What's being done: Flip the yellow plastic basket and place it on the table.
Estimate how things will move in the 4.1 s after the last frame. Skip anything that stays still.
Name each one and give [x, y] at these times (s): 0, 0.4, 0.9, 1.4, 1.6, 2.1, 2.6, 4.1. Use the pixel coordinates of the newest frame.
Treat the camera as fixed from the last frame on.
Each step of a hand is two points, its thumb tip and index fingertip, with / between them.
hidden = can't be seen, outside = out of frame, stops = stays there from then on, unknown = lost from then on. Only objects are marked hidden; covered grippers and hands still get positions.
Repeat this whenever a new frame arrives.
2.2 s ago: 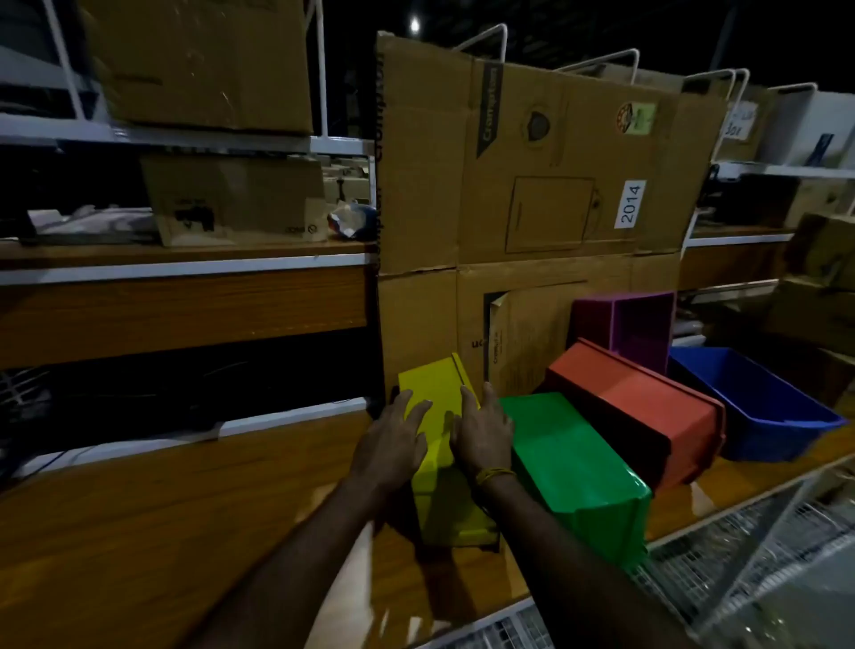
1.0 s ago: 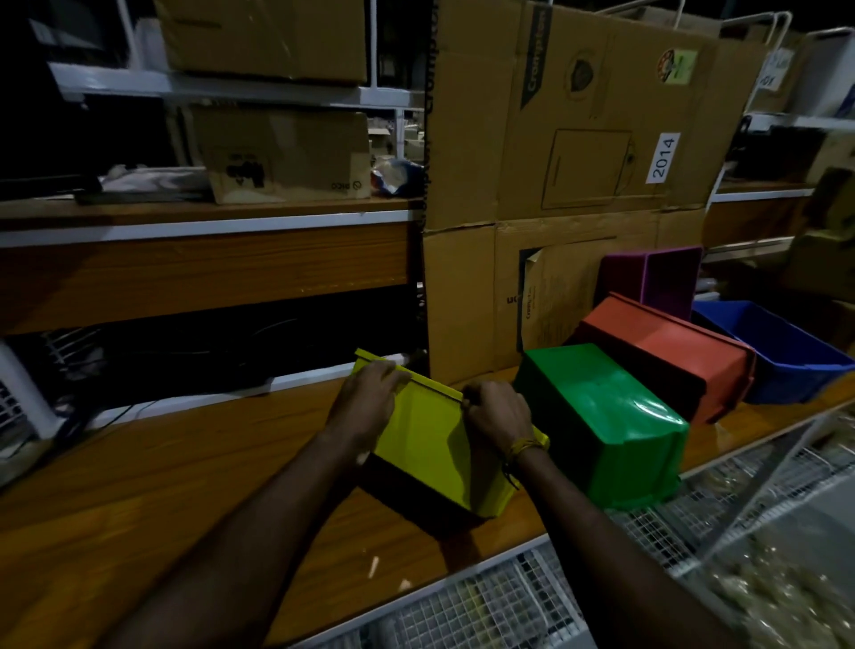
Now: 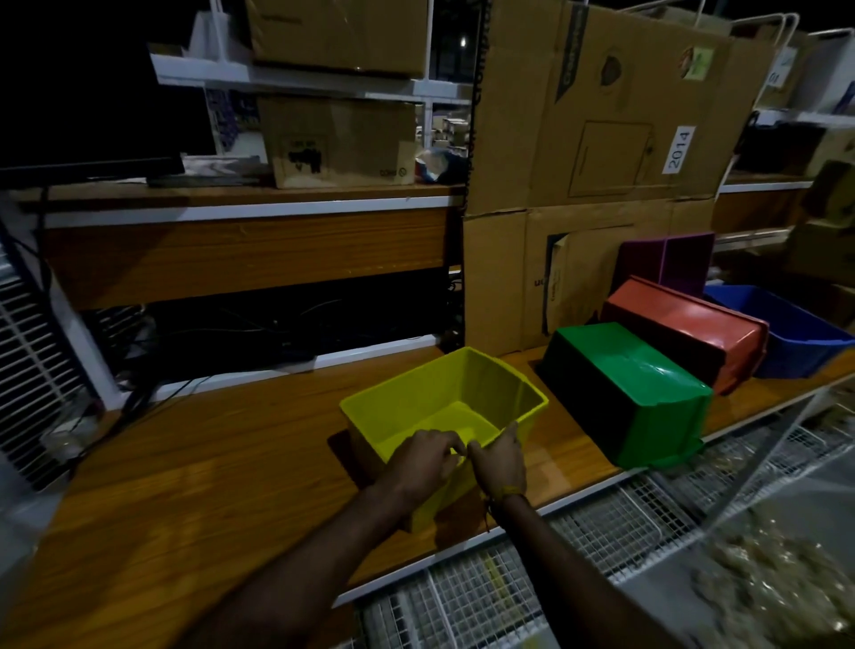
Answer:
yellow plastic basket: [441, 422] [447, 441] [450, 421] [420, 429] [398, 420] [409, 423] [400, 412] [299, 426]
left hand: [456, 455]/[464, 449] [392, 434]/[385, 417] [390, 374]/[389, 381] [400, 430]/[393, 422] [440, 452]/[432, 440] [358, 456]/[375, 443] [438, 462]/[428, 468] [209, 434]/[209, 421]
right hand: [470, 442]/[516, 424] [507, 431]/[510, 423] [527, 388]/[522, 379] [484, 447]/[471, 422] [466, 443]/[453, 421] [471, 438]/[471, 427] [453, 421]/[446, 416] [332, 413]/[333, 408]

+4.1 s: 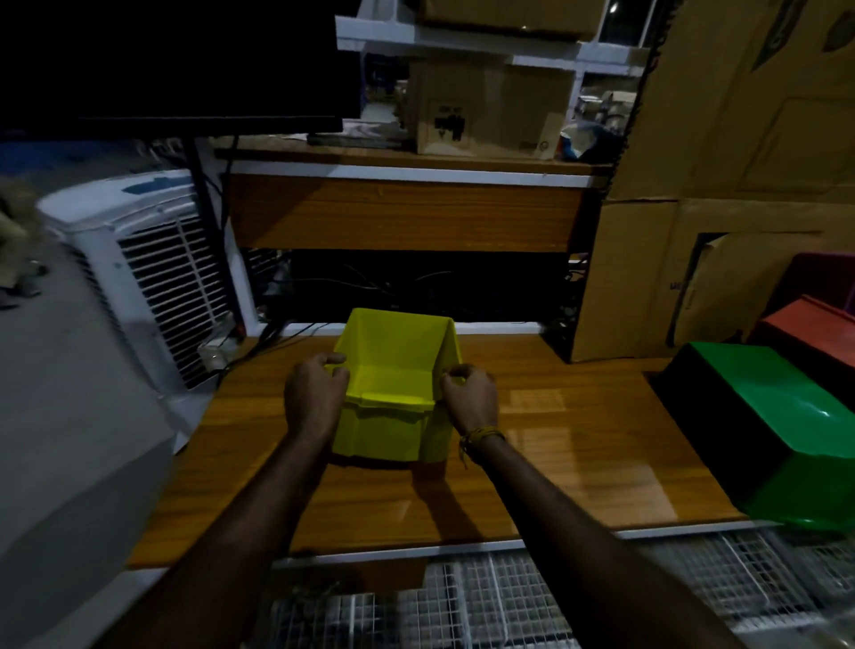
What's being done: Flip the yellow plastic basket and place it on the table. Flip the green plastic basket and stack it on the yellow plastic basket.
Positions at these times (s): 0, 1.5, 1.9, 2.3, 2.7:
yellow plastic basket: [394, 384] [300, 389] [300, 389] hidden hidden
left hand: [335, 372]/[336, 361] [484, 380]/[475, 354] [650, 393]/[642, 364] [778, 429]/[759, 398] [790, 440]/[747, 394]
right hand: [442, 378]/[442, 374] [518, 391]/[524, 369] [676, 399]/[683, 382] [812, 421]/[819, 412] [851, 442]/outside

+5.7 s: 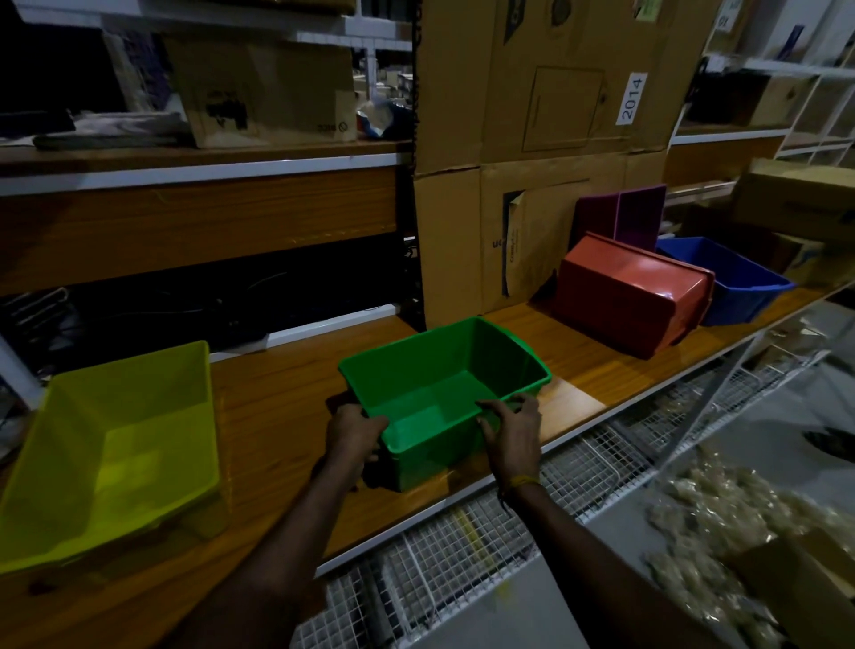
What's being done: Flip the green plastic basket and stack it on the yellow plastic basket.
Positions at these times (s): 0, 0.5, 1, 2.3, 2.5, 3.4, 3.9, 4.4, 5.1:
green plastic basket: [441, 399] [452, 387] [440, 386] [426, 389] [420, 393] [406, 390] [405, 381] [401, 387] [234, 312]
left hand: [384, 420]/[379, 417] [386, 398]/[377, 379] [466, 432]/[458, 431] [370, 354]/[366, 343] [364, 362]/[356, 352] [379, 409]/[372, 389] [392, 395]/[384, 382] [383, 396]/[379, 383] [131, 343]/[122, 317]
right hand: [479, 423]/[481, 404] [480, 413]/[489, 400] [488, 399]/[483, 394] [508, 342]/[505, 336] [499, 346]/[494, 341] [458, 389]/[454, 380] [456, 385]/[453, 374] [442, 387]/[443, 373] [242, 345]/[245, 324]

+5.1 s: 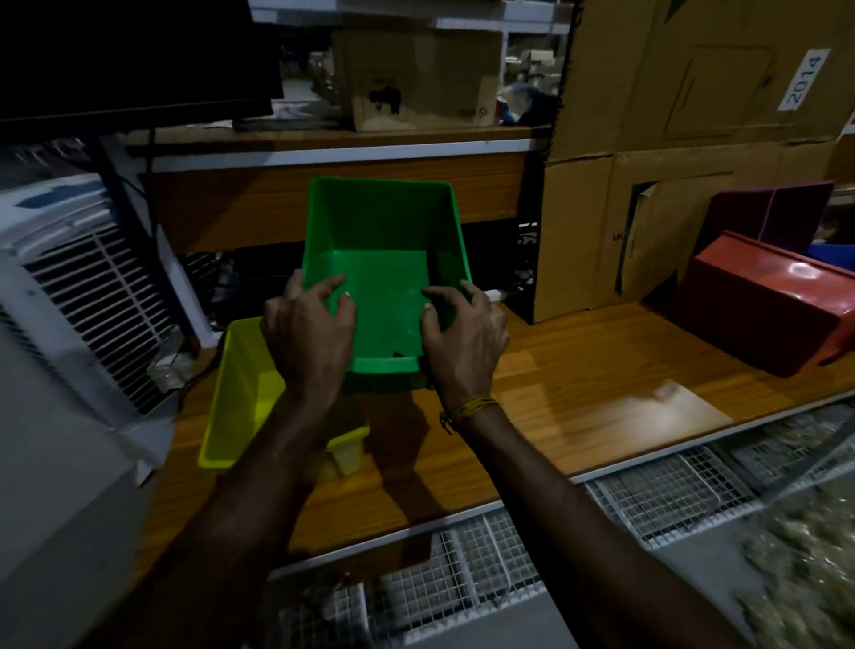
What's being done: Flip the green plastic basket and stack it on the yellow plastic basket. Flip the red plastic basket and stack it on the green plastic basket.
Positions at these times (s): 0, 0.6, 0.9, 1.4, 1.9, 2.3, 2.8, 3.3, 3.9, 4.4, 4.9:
green plastic basket: [386, 281] [284, 333] [292, 352] [300, 380] stops
red plastic basket: [768, 302] [768, 302] [768, 302] [768, 302] [768, 302] [768, 302] [768, 302] [768, 302] [761, 312] [750, 315] [699, 347]
left hand: [336, 297]/[327, 275] [222, 347]/[210, 329] [234, 374]/[219, 355] [258, 403]/[242, 383] [404, 381]/[392, 353] [552, 368]/[537, 336] [679, 371]/[663, 339] [751, 331]/[740, 306] [766, 272]/[743, 253] [724, 256]/[692, 259] [666, 307]/[647, 324]
right hand: [423, 309]/[423, 291] [310, 348]/[308, 328] [315, 370]/[313, 354] [328, 403]/[328, 386] [432, 385]/[434, 365] [580, 373]/[583, 349] [704, 378]/[711, 357] [774, 338]/[786, 329] [823, 298]/[842, 295] [834, 308]/[843, 304] [816, 363]/[832, 363]

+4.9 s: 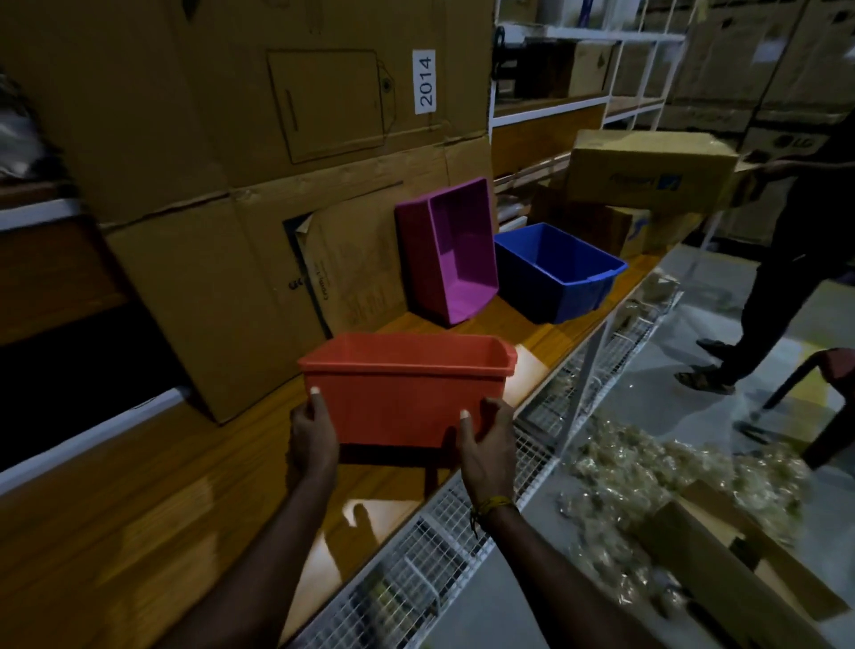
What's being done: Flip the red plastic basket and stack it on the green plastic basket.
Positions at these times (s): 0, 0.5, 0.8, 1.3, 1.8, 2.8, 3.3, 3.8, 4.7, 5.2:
red plastic basket: [407, 388] [338, 458] [326, 455] [275, 470] [232, 518] [136, 534] [148, 515] [180, 525] [149, 563] [70, 627]
left hand: [310, 389]/[315, 406] [187, 521]/[228, 516] [210, 532]/[235, 541] [182, 561]/[159, 524] [103, 578]/[113, 549] [28, 588]/[31, 562] [98, 641]/outside outside outside outside
right hand: [464, 411]/[482, 401] [398, 478]/[416, 463] [307, 498]/[372, 467] [275, 519]/[307, 495] [310, 551]/[303, 536] [183, 613]/[146, 601] [186, 605]/[171, 578] [299, 511]/[290, 490] [281, 537]/[272, 518] [221, 507]/[211, 492]

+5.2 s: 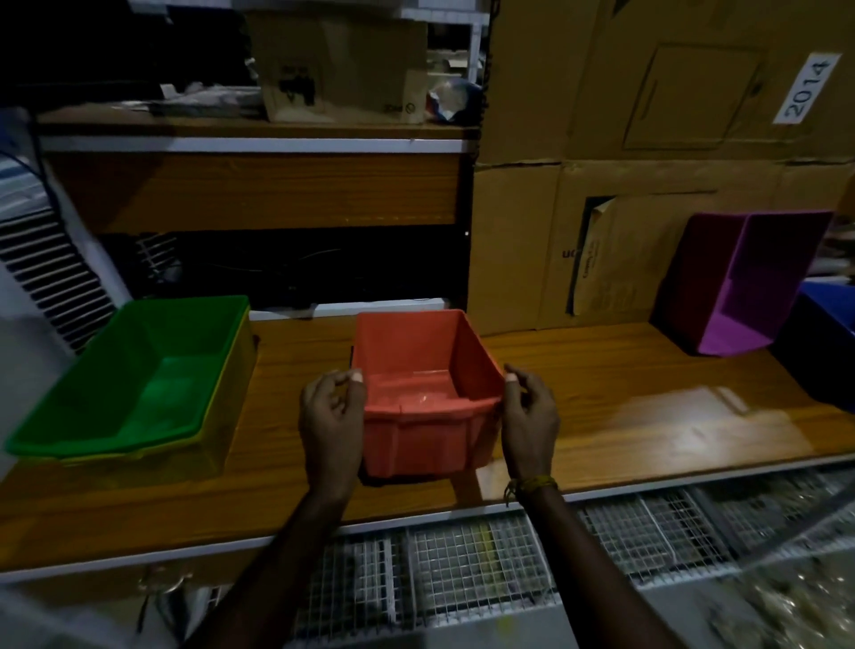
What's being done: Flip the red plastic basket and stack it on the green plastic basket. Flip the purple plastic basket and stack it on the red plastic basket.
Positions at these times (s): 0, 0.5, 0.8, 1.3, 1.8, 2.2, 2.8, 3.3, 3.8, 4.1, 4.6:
red plastic basket: [421, 392] [404, 399] [393, 401] [388, 392] [352, 365] [214, 266] [125, 336] [156, 365] [144, 372] [144, 372] hidden
left hand: [357, 378]/[360, 378] [326, 375]/[334, 376] [323, 412]/[329, 408] [349, 411]/[345, 397] [297, 372]/[300, 357] [119, 279]/[130, 263] [31, 334]/[45, 326] [80, 371]/[84, 361] [213, 357]/[215, 342] [375, 376]/[371, 348] [548, 398]/[542, 366]
right hand: [513, 377]/[506, 365] [494, 378]/[484, 368] [469, 418]/[465, 407] [423, 411]/[430, 396] [371, 388]/[386, 370] [213, 293]/[226, 274] [116, 339]/[131, 323] [145, 382]/[166, 368] [249, 375]/[268, 354] [396, 376]/[412, 354] [579, 393]/[596, 375]

